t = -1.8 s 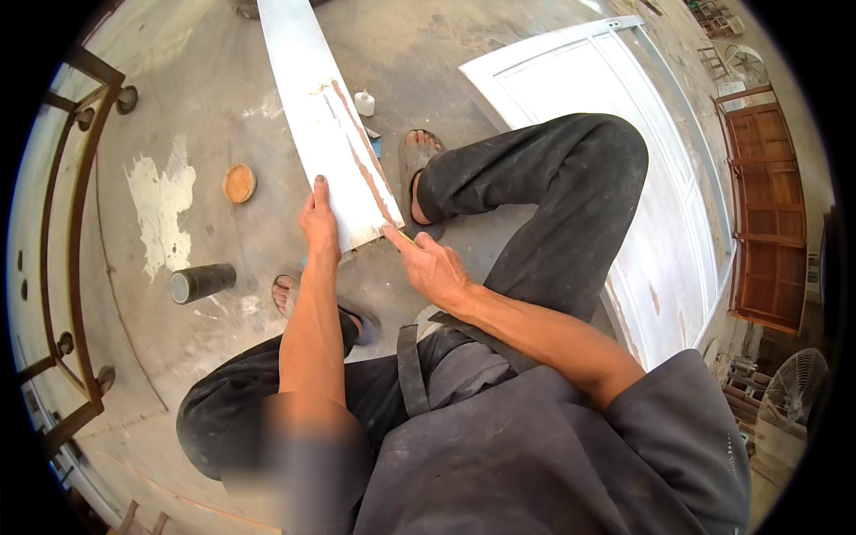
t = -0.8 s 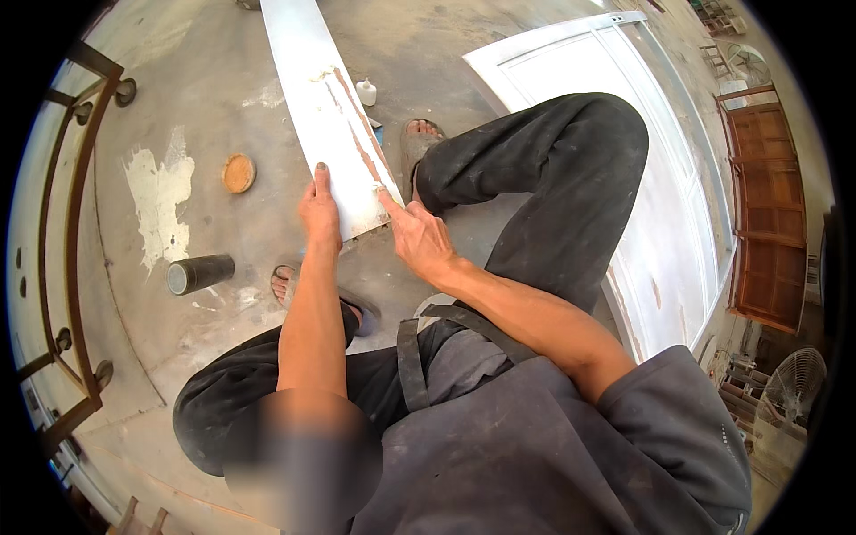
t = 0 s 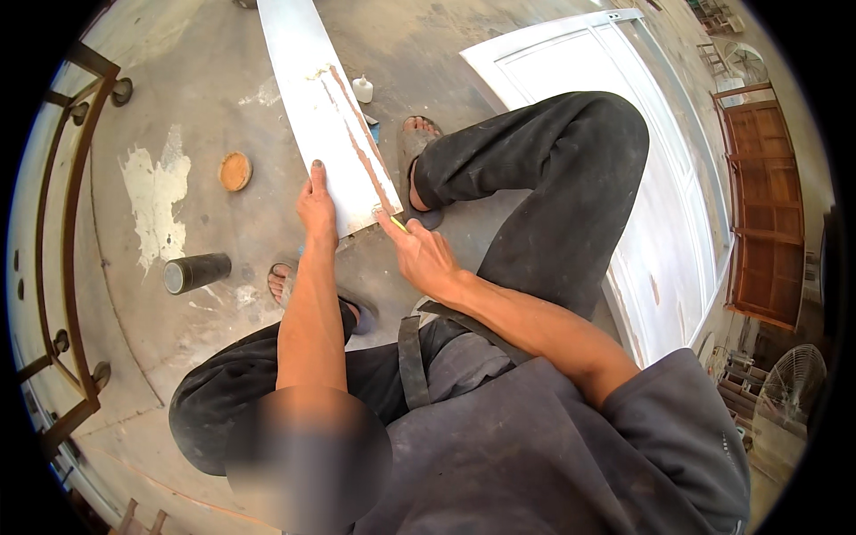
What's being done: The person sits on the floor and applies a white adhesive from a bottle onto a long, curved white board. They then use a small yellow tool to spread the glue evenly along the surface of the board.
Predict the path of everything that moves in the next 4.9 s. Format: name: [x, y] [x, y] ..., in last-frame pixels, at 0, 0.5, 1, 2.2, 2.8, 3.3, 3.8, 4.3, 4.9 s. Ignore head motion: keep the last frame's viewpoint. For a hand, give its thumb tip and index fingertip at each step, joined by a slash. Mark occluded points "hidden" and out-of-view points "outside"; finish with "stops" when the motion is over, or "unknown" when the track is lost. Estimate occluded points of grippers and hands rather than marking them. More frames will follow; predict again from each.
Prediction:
small yellow scraper tool: [397, 223] [396, 220] [396, 221] [396, 210] [395, 212] [391, 199] [387, 193] [393, 205] [388, 199]
right hand: [407, 247]/[383, 215] [408, 245]/[385, 215] [407, 247]/[386, 216] [401, 232]/[381, 203] [400, 231]/[380, 203] [395, 220]/[377, 193] [395, 216]/[373, 188] stops

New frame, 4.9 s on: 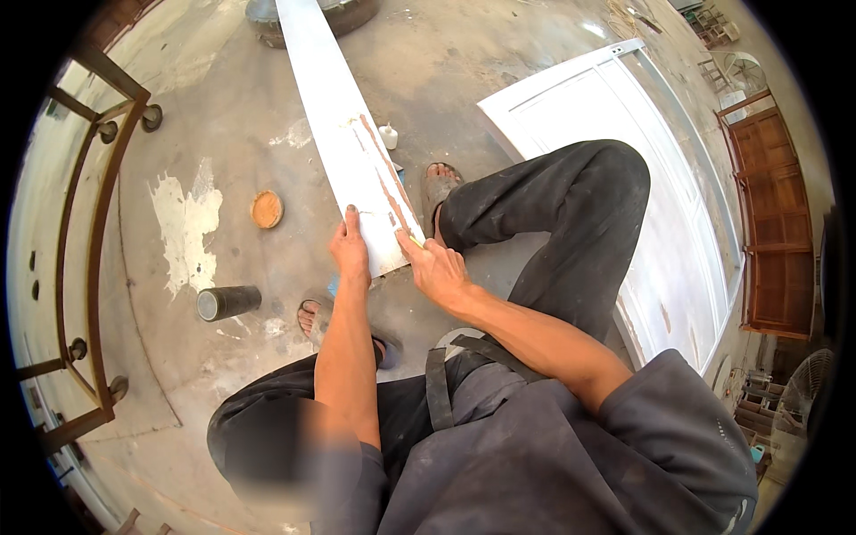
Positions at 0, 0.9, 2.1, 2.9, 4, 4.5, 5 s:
small yellow scraper tool: [415, 241] [413, 234] [404, 216] hidden hidden hidden [433, 113]
left hand: [351, 205]/[363, 213] [350, 206]/[363, 211] [353, 209]/[365, 214] [354, 211]/[363, 215] [354, 212]/[366, 216] [356, 214]/[365, 221] [342, 177]/[314, 169]
right hand: [415, 254]/[401, 229] [409, 242]/[397, 216] [404, 229]/[390, 204] [398, 209]/[385, 187] [388, 192]/[375, 169] [382, 186]/[373, 166] [430, 119]/[420, 114]

